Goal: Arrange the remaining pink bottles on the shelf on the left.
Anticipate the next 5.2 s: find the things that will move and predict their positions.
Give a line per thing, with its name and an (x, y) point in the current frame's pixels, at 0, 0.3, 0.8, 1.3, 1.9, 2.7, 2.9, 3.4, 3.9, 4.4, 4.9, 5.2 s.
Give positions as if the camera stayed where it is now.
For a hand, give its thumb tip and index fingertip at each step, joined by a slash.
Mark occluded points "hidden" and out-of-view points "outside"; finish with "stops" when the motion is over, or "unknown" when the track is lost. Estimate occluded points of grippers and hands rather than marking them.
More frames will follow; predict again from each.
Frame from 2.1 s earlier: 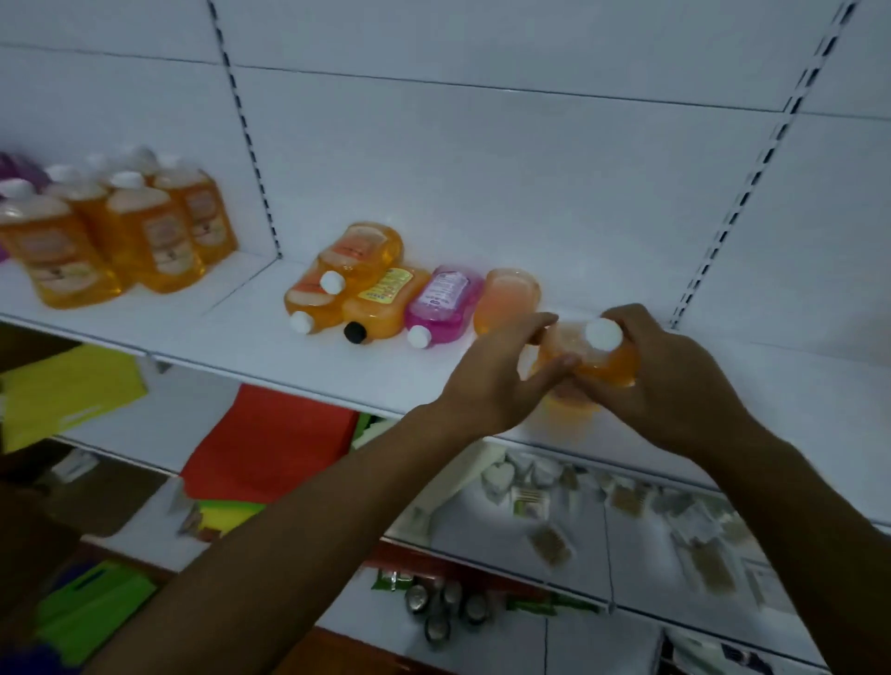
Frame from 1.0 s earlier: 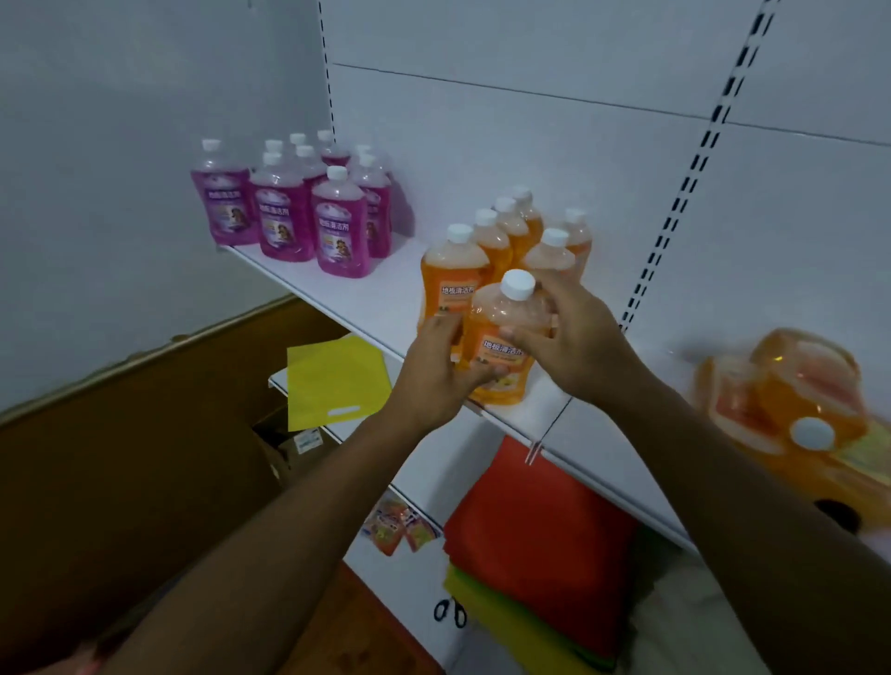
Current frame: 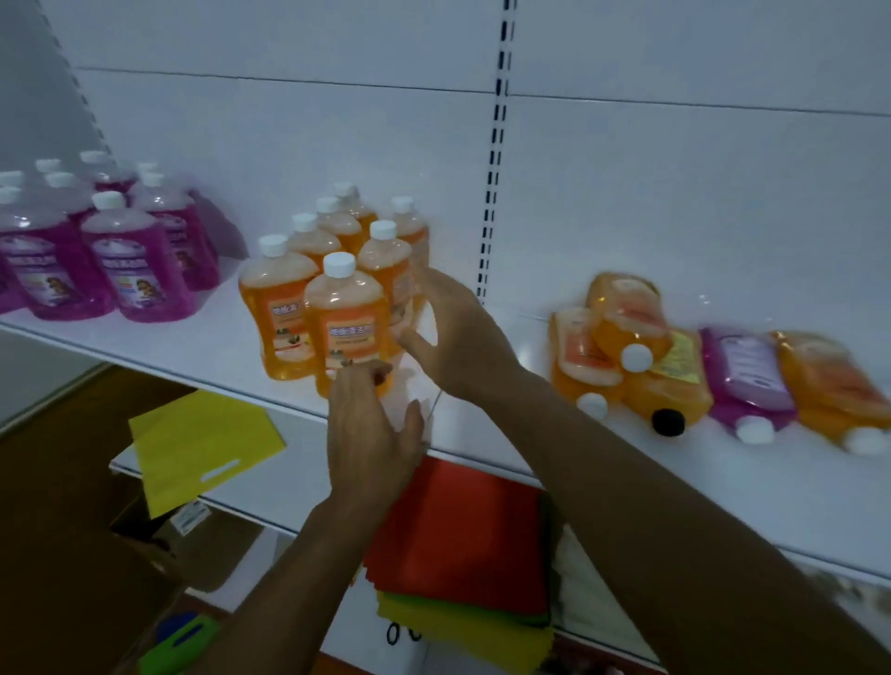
orange bottle with white cap: (628, 317) (628, 317) (610, 291) (483, 285) (449, 270) (458, 247) stops
orange bottle with white cap: (583, 362) (583, 362) (583, 362) (583, 362) (583, 362) (588, 358) (587, 363) (571, 318) (486, 277) (453, 279) stops
left hand: (416, 404)/(385, 369) (547, 380)/(532, 328) (600, 363)/(571, 305) (505, 325)/(491, 257) (485, 325)/(454, 274) (549, 366)/(574, 329) (551, 388)/(566, 336) (538, 348)/(524, 289) (476, 298)/(462, 264) (456, 316)/(435, 277) (472, 334)/(441, 290) (519, 365)/(493, 328)
right hand: (395, 328)/(413, 260) (601, 370)/(586, 292) (630, 303)/(598, 280) (497, 248)/(478, 234) (454, 231)/(444, 189) (604, 343)/(579, 331) (605, 406)/(577, 328) (578, 303)/(572, 277) (482, 263)/(482, 217) (451, 264)/(452, 226) (451, 270)/(461, 232) (552, 296)/(555, 273)

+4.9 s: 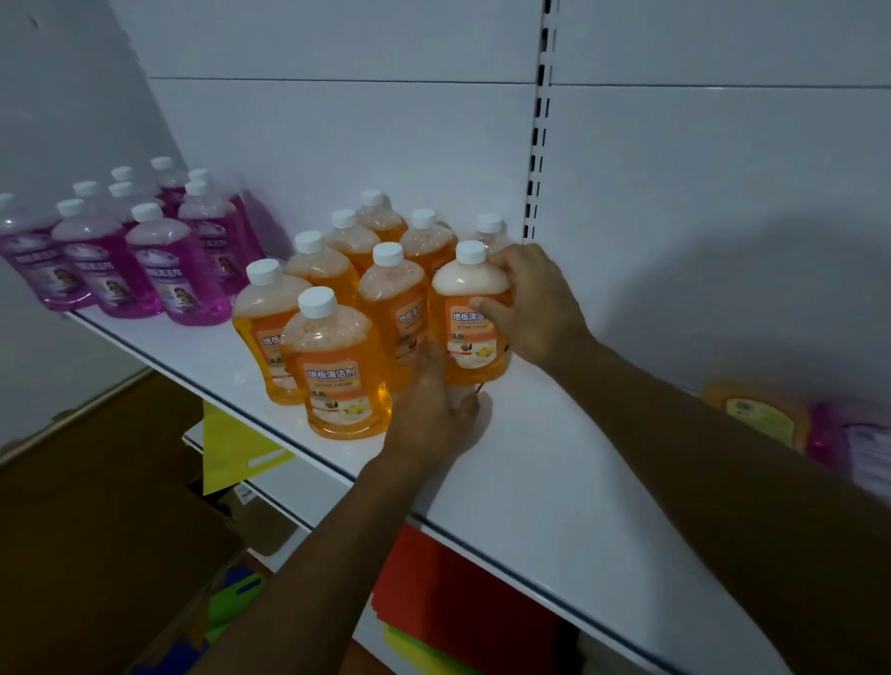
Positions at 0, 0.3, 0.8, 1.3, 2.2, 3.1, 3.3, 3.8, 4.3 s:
orange bottle with black cap: (759, 420) (759, 420) (751, 472) (716, 452) hidden hidden hidden hidden hidden
left hand: (486, 379)/(457, 323) (540, 425)/(515, 373) (717, 455)/(692, 423) (660, 470)/(678, 420) unknown
right hand: (469, 301)/(486, 254) (591, 343)/(603, 312) (785, 534)/(758, 442) (728, 475)/(728, 418) unknown

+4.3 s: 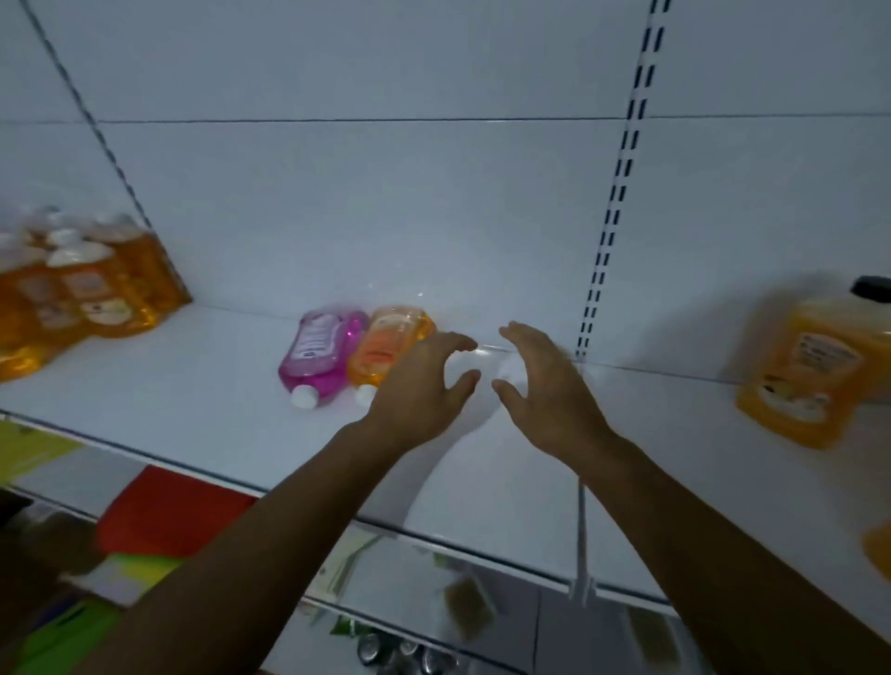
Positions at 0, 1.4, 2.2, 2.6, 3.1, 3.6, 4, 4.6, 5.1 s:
pink bottle with white cap: (319, 353) outside outside outside outside outside stops
left hand: (474, 371)/(470, 344) outside outside outside outside outside outside (265, 380)/(287, 335) (312, 373)/(330, 325)
right hand: (491, 378)/(500, 322) outside outside outside outside outside outside (300, 389)/(338, 358) (330, 372)/(377, 332)

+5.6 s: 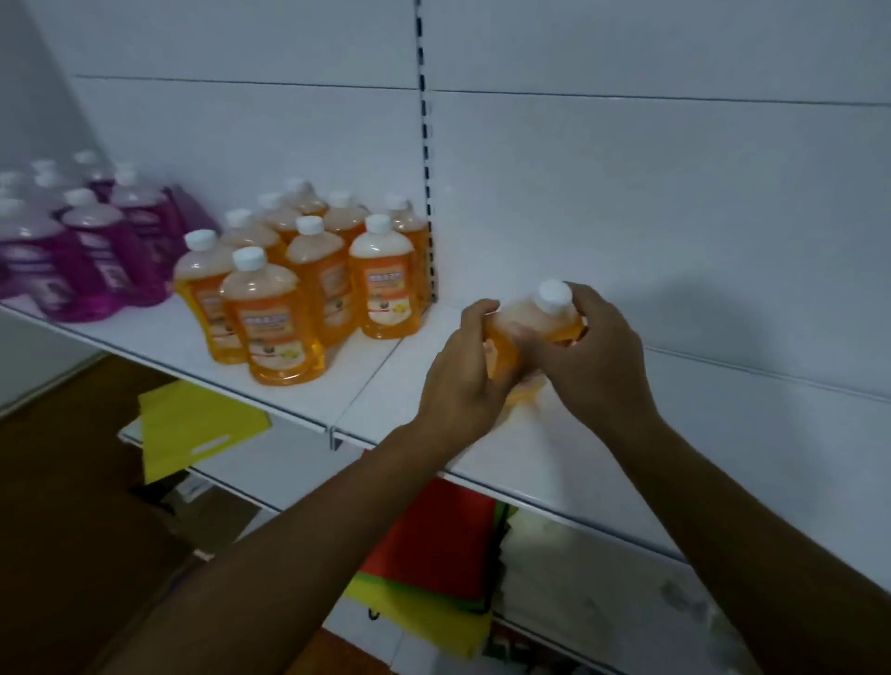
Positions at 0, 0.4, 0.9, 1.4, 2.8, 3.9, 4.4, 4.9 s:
orange bottle with white cap: (532, 341) (369, 304) (369, 297) (376, 301) (693, 314) outside outside outside
left hand: (536, 353)/(501, 302) (373, 300)/(352, 257) (391, 308)/(346, 261) (395, 333)/(364, 298) (661, 370)/(643, 326) (853, 390)/(816, 346) (557, 351)/(524, 318) (397, 336)/(384, 320)
right hand: (510, 325)/(547, 283) (370, 293)/(393, 250) (370, 291)/(398, 251) (378, 301)/(397, 255) (677, 304)/(708, 258) outside (604, 314)/(620, 270) (387, 271)/(402, 238)

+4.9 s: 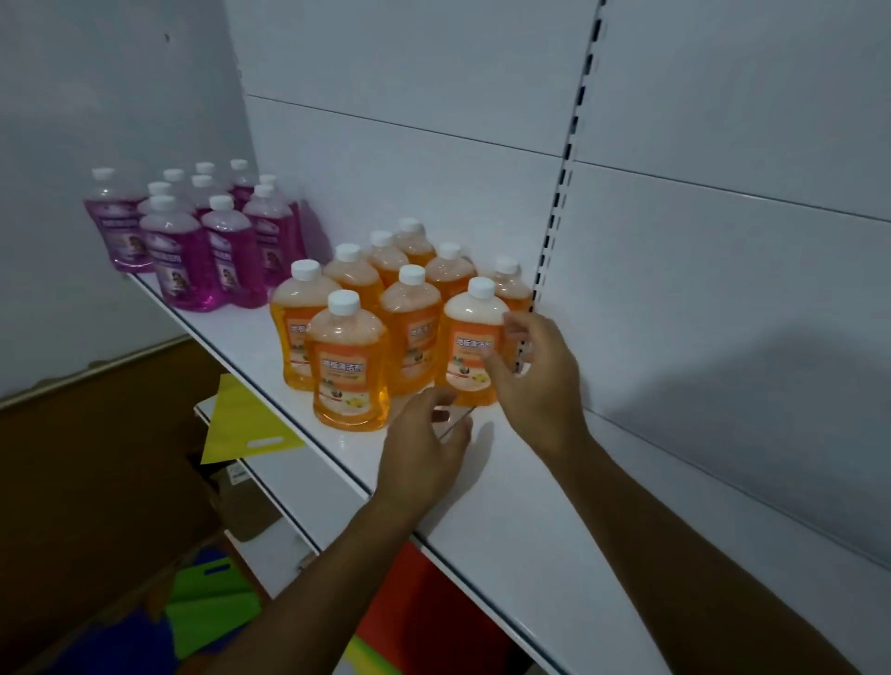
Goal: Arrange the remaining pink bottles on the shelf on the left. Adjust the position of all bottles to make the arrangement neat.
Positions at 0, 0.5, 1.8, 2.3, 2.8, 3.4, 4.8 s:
orange bottle with white cap: (348, 365) (360, 365) outside outside stops
orange bottle with white cap: (473, 345) (473, 345) (473, 345) (473, 345) (473, 345) (478, 349) outside
left hand: (469, 414)/(460, 390) (355, 417)/(354, 419) outside outside (478, 411)/(453, 372) (479, 391)/(472, 350) outside
right hand: (477, 344)/(502, 310) (344, 357)/(373, 303) outside outside (518, 372)/(548, 323) (481, 339)/(496, 298) outside

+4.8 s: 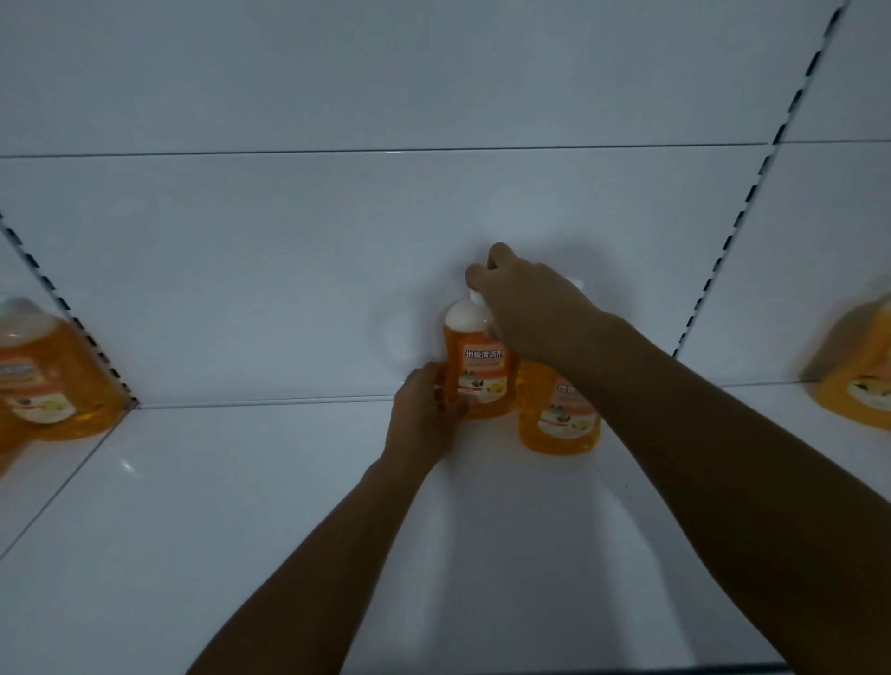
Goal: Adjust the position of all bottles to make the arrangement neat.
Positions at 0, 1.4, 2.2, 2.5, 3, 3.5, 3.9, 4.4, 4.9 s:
orange bottle with white cap: (49, 373) (19, 380) (373, 379) (463, 384) (477, 385) hidden hidden hidden (477, 397)
orange bottle with white cap: (480, 358) hidden (451, 391) hidden hidden hidden hidden hidden hidden
orange bottle with white cap: outside outside outside outside outside outside outside (47, 417) (354, 357)
left hand: (472, 392)/(455, 372) (0, 492)/outside (366, 431)/(361, 405) (459, 436)/(443, 401) (467, 434)/(445, 392) (106, 467)/(88, 441) outside (36, 464)/(36, 437) (344, 406)/(343, 377)
right hand: (494, 323)/(473, 280) outside (349, 355)/(347, 291) (445, 366)/(440, 301) (458, 368)/(457, 295) (118, 422)/(139, 369) outside outside (339, 340)/(351, 307)

